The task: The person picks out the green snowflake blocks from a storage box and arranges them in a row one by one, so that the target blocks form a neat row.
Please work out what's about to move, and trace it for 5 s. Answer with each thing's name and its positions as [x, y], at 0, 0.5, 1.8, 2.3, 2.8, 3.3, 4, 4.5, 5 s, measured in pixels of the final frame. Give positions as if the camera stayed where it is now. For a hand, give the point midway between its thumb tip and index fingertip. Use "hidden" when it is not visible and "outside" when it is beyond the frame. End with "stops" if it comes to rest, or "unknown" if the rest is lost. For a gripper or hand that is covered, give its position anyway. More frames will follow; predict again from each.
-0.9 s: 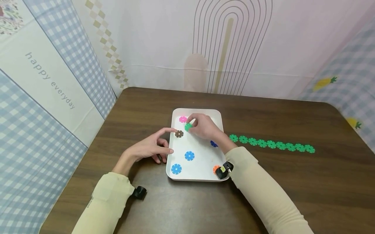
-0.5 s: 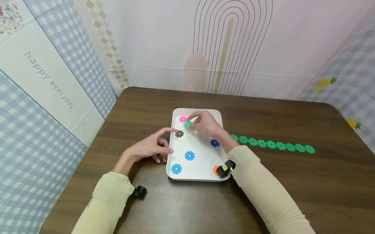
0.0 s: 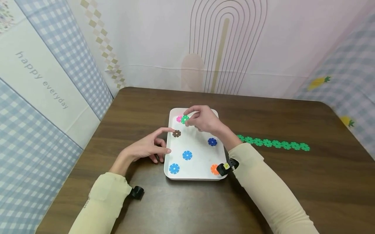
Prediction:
green snowflake block: [185, 120] [194, 119] [230, 137] [245, 141] [254, 142] [270, 140] [306, 143] [318, 147] [318, 151]
right hand: [186, 119] [194, 119] [232, 137] [247, 141] [255, 142] [271, 140] [306, 143] [318, 148] [320, 152]

